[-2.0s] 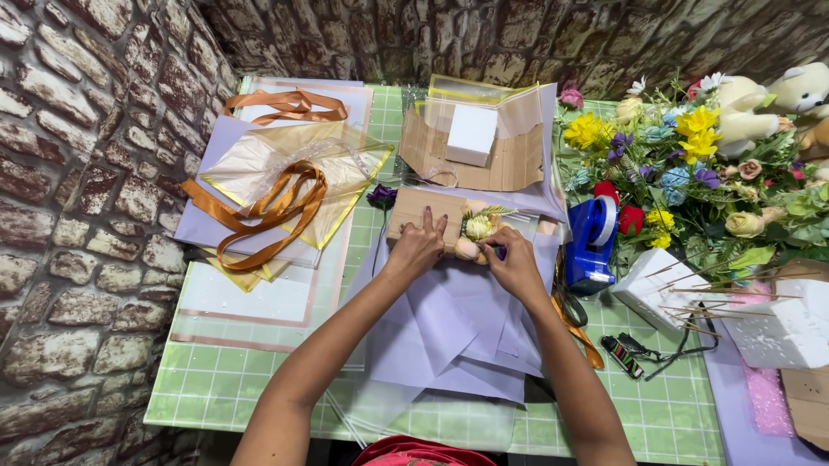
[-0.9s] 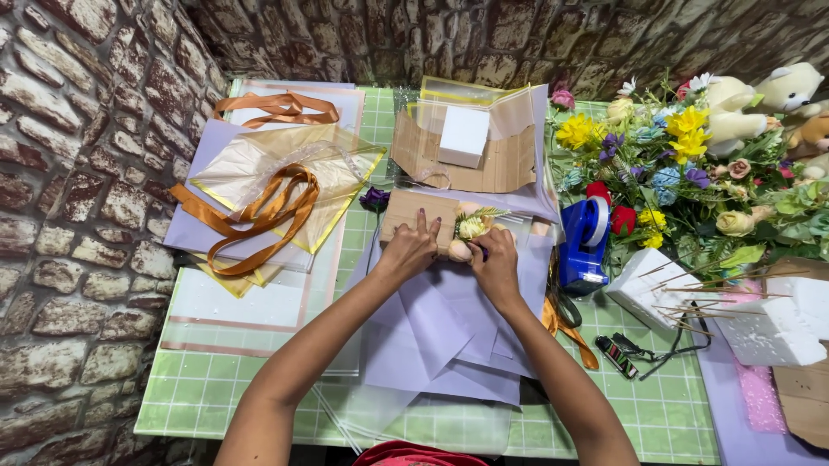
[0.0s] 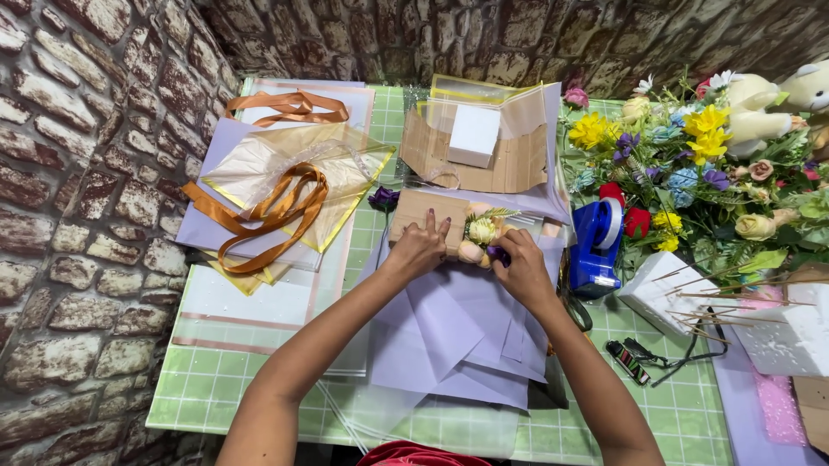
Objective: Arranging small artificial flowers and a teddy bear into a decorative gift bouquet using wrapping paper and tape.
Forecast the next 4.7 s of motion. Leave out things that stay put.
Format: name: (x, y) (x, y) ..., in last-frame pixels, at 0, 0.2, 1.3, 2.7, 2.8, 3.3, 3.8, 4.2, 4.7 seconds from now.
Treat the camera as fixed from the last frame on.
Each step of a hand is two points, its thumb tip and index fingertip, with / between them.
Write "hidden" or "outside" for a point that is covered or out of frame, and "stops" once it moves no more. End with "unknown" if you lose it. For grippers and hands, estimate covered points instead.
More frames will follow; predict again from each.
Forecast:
purple artificial rose: (499, 256) (496, 255) (487, 246) stops
left hand: (436, 243)/(449, 221) (438, 244)/(450, 221) (435, 245)/(448, 221) (435, 252)/(448, 222) (435, 257)/(447, 222) (465, 244)/(463, 243) (463, 242)/(468, 245) (462, 244)/(462, 242) (466, 246)/(460, 245)

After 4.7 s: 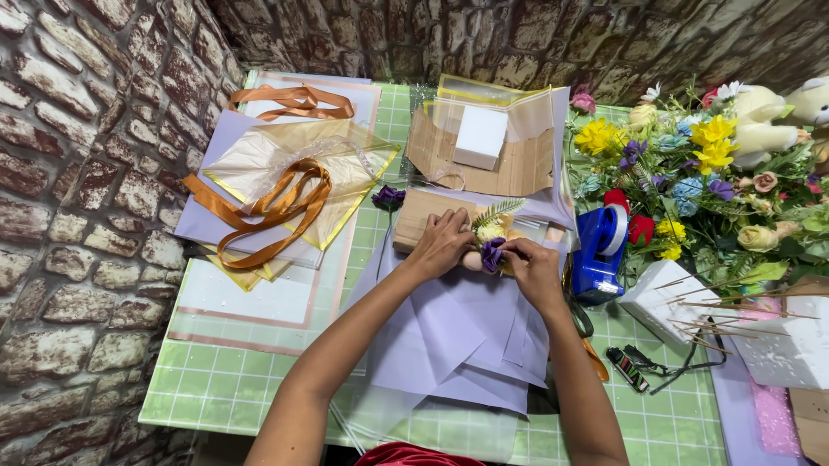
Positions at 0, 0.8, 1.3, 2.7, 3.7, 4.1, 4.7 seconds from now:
purple artificial rose: (492, 254) (497, 257) (513, 257) (497, 263) hidden hidden hidden
left hand: (472, 247)/(467, 246) (471, 247)/(466, 247) (473, 248)/(468, 245) (459, 279)/(473, 203) (450, 256)/(474, 206) (448, 257)/(473, 206) (453, 264)/(474, 206)
right hand: (502, 251)/(498, 249) (509, 256)/(505, 253) (522, 257)/(520, 251) (492, 257)/(494, 256) (490, 251)/(494, 251) (491, 256)/(500, 252) (494, 255)/(501, 258)

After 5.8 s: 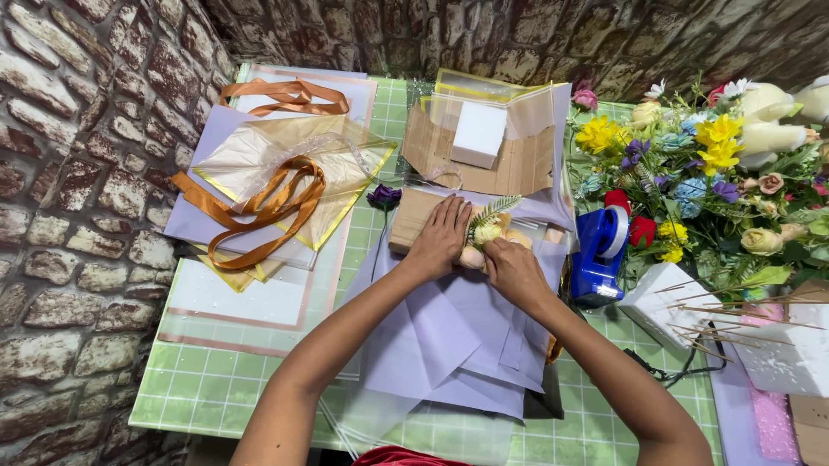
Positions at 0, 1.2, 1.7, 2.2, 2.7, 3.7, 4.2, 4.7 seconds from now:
left hand: (449, 262)/(470, 206) (447, 259)/(469, 206) (482, 283)/(477, 208) (478, 271)/(482, 210) (477, 270)/(481, 210) (485, 276)/(481, 210) (479, 248)/(473, 201) (359, 210)/(362, 189)
right hand: (487, 258)/(489, 259) (481, 260)/(494, 248) (498, 264)/(506, 246) (493, 262)/(491, 254) (490, 266)/(486, 254) (502, 274)/(496, 261) (486, 291)/(498, 263) (487, 287)/(504, 261)

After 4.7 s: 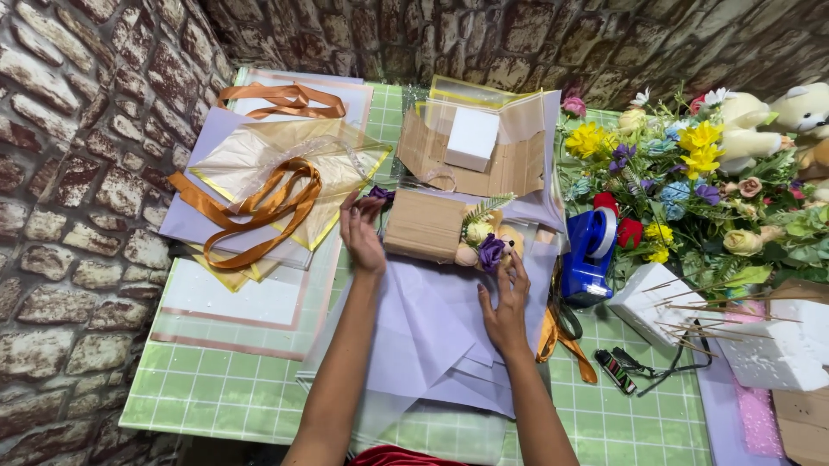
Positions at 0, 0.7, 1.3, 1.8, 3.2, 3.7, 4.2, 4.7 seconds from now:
cardboard bouquet base with teddy bear: (447, 232) (447, 232) (447, 232) (449, 237) (451, 244) (447, 249) (466, 252) (466, 249)
purple artificial rose: (381, 197) (366, 191) (528, 267) (611, 288) (598, 316) (577, 345) (549, 348) (529, 347)
left hand: (355, 209)/(358, 189) (372, 234)/(369, 229) (470, 270)/(476, 270) (458, 251)/(427, 204) (446, 262)/(430, 190) (454, 252)/(447, 195) (467, 227)/(466, 205) (465, 282)/(472, 273)
right hand: (480, 285)/(497, 259) (489, 285)/(507, 257) (509, 281)/(539, 245) (596, 282)/(615, 271) (582, 303)/(605, 297) (563, 327)/(585, 333) (535, 334)/(557, 338) (515, 331)/(537, 334)

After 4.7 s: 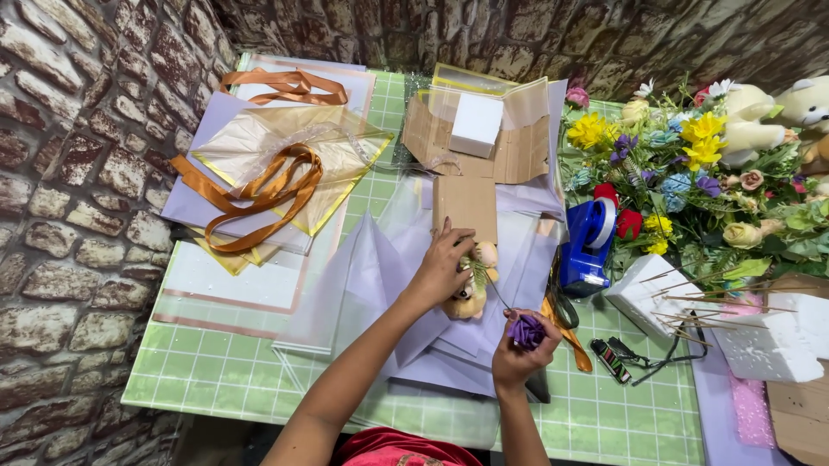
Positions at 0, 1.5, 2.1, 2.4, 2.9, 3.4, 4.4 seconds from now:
purple artificial rose: (526, 331) (477, 322) (471, 321) (467, 320) (465, 317) (464, 303) (470, 302)
left hand: (464, 267)/(471, 258) (457, 254)/(469, 251) (468, 261)/(474, 249) (467, 261)/(474, 247) (472, 265)/(474, 247) (470, 262)/(477, 233) (469, 263)/(480, 227)
right hand: (512, 315)/(534, 318) (477, 284)/(481, 273) (487, 286)/(487, 279) (485, 285)/(485, 279) (477, 277)/(481, 276) (475, 261)/(484, 264) (489, 280)/(482, 274)

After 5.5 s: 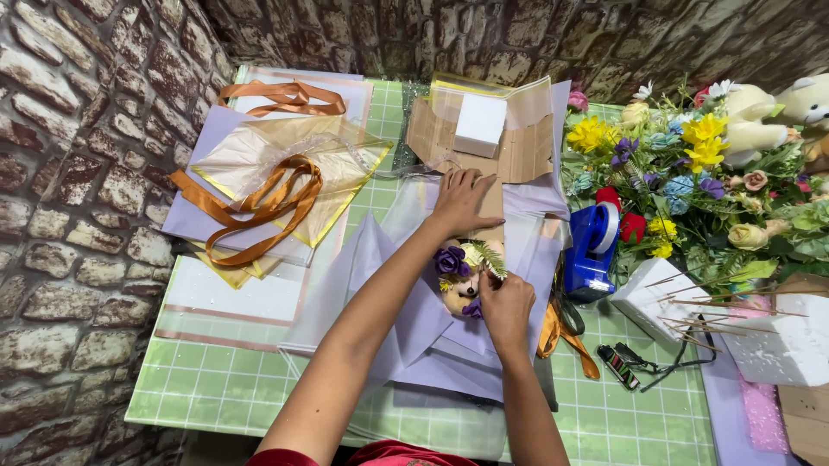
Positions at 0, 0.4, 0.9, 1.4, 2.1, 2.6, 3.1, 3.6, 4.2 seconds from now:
purple artificial rose: (473, 308) (472, 304) (470, 301) (470, 295) (475, 289) (473, 288) (472, 287) (472, 287) (479, 285)
right hand: (489, 276)/(492, 289) (489, 272)/(491, 282) (490, 267)/(491, 280) (488, 259)/(489, 272) (488, 271)/(493, 279) (489, 264)/(489, 279) (483, 256)/(482, 266) (488, 262)/(493, 269) (483, 259)/(485, 268)

